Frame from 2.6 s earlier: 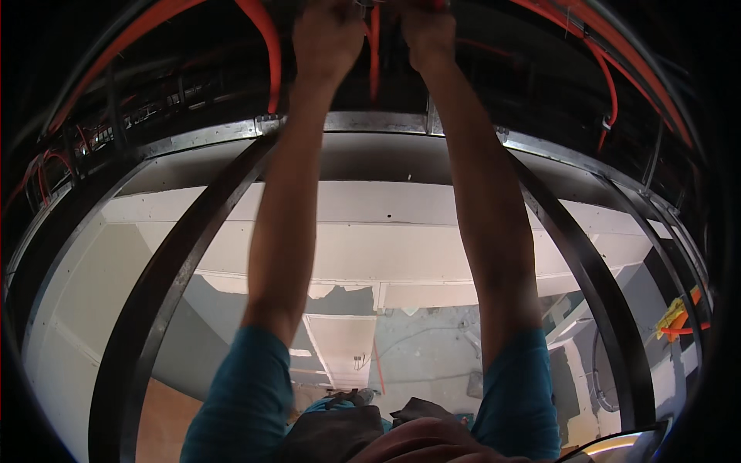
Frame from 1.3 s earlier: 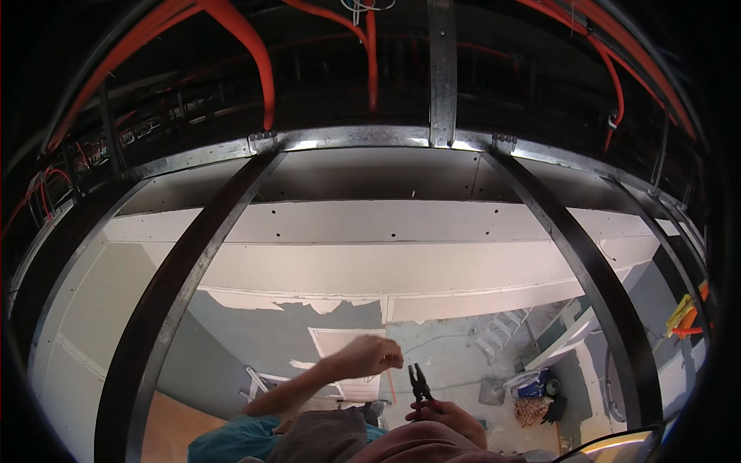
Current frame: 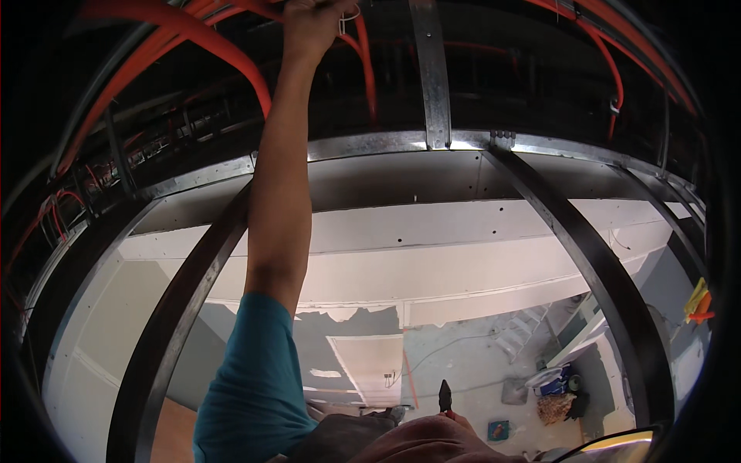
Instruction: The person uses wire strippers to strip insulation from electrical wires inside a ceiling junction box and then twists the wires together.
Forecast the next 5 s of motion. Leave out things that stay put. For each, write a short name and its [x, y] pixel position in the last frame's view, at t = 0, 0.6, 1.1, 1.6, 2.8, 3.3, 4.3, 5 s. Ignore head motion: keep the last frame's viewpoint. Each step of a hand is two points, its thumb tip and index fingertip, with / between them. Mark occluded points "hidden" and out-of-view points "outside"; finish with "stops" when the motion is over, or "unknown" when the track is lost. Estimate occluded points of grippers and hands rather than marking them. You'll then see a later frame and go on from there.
red and black wire strippers: [446, 403] [442, 391] [428, 394] [421, 403] [495, 249] [373, 10] [367, 2] [371, 0]
bunch of white electrical wires: [347, 16] [352, 6] [362, 6] [361, 9] [349, 13] [356, 8] stops
left hand: outside/[354, 10] [338, 20]/[325, 20] [343, 14]/[343, 3] [358, 17]/[351, 13] [345, 37]/[335, 26] [348, 33]/[347, 28] [355, 36]/[359, 28] [352, 25]/[346, 29]
right hand: [441, 415]/[435, 422] [439, 406]/[430, 413] [429, 408]/[420, 408] [422, 416]/[422, 424] [452, 280]/[452, 258] [377, 26]/[380, 14] [359, 15]/outside [359, 14]/[376, 2]

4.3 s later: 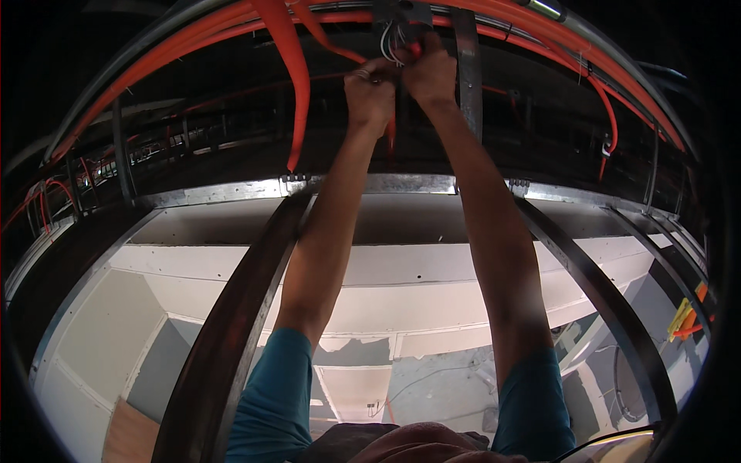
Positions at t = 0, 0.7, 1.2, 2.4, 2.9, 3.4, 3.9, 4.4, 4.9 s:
red and black wire strippers: [411, 42] [413, 40] [427, 37] [445, 42] [444, 45] [445, 42] [446, 43] [459, 43] [452, 159]
bunch of white electrical wires: [393, 43] [390, 41] [392, 44] [405, 41] [399, 43] [400, 43] [411, 44] [412, 54] [422, 51]
left hand: [394, 73]/[399, 65] [392, 61]/[384, 64] [392, 61]/[387, 63] [408, 55]/[414, 47] [386, 62]/[373, 51] [391, 59]/[385, 59] [402, 64]/[415, 47] [410, 47]/[414, 41] [415, 37]/[416, 41]
right hand: [401, 52]/[416, 33] [400, 52]/[417, 42] [412, 46]/[427, 38] [424, 53]/[436, 50] [426, 55]/[430, 52] [428, 56]/[429, 52] [427, 59]/[431, 54] [431, 53]/[446, 50] [424, 155]/[425, 157]

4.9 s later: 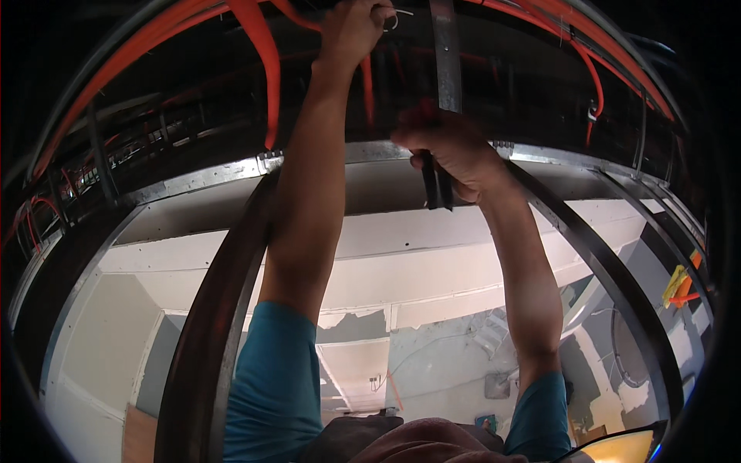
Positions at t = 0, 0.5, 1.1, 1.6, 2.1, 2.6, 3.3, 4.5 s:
red and black wire strippers: [430, 122] [401, 85] [404, 86] [397, 67] [392, 52] [391, 55] [387, 50] [393, 40]
left hand: [385, 4]/[386, 8] [382, 5]/[381, 15] [383, 11]/[382, 10] [382, 17]/[386, 12] [383, 13]/[385, 13] [382, 16]/[382, 15] [378, 20]/[374, 17] [373, 3]/[376, 8]
right hand: [399, 120]/[401, 122] [387, 88]/[390, 91] [389, 91]/[390, 95] [378, 73]/[383, 84] [370, 65]/[384, 70] [372, 67]/[388, 69] [365, 54]/[370, 66] [383, 39]/[401, 32]

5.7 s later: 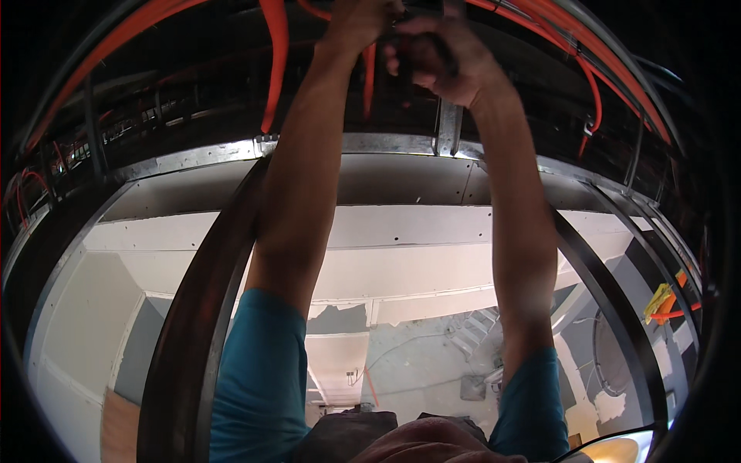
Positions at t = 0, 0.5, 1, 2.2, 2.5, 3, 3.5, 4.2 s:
red and black wire strippers: [419, 49] [422, 43] [406, 53] [395, 52] [395, 51] [393, 62] [426, 94] [416, 91]
left hand: [391, 8]/[393, 9] [392, 8]/[395, 4] [391, 8]/[384, 11] [397, 43]/[378, 21] [401, 44]/[382, 21] [401, 45]/[396, 24] [380, 14]/[390, 17] [382, 6]/[387, 18]
right hand: [404, 25]/[398, 36] [417, 11]/[405, 28] [386, 53]/[391, 59] [377, 53]/[372, 55] [372, 53]/[370, 52] [377, 68]/[372, 70] [407, 91]/[405, 103] [399, 87]/[394, 97]

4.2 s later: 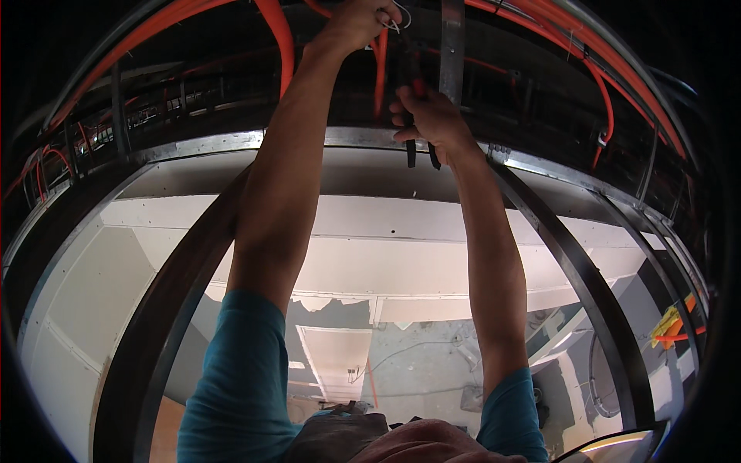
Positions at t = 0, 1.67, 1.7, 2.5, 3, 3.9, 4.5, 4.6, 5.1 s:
red and black wire strippers: [417, 90] [435, 145] [432, 138] [412, 94] [418, 89] [412, 94] [412, 85] [414, 83] [427, 91]
right hand: [400, 87]/[397, 96] [432, 140]/[417, 155] [430, 131]/[414, 146] [410, 84]/[394, 98] [406, 86]/[401, 97] [412, 85]/[395, 94] [406, 76]/[393, 89] [404, 77]/[397, 92] [416, 94]/[428, 106]

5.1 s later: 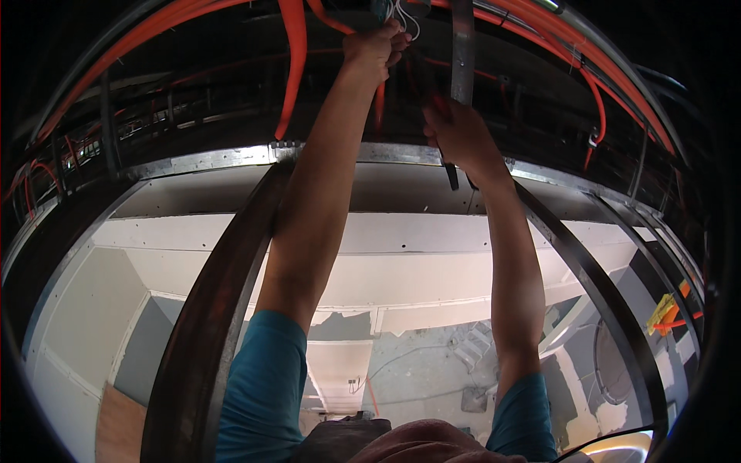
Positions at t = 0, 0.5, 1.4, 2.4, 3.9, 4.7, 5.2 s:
red and black wire strippers: [437, 104] [474, 386] outside outside hidden hidden hidden
left hand: [398, 23]/[403, 28] [397, 57]/[394, 60] [322, 341]/[321, 341] [293, 399]/[293, 399] [394, 36]/[393, 29] [395, 21]/[396, 22] [381, 24]/[382, 26]
right hand: [427, 108]/[436, 119] [468, 412]/[464, 400] outside outside [441, 382]/[436, 377] [434, 82]/[460, 75] [436, 79]/[457, 75]

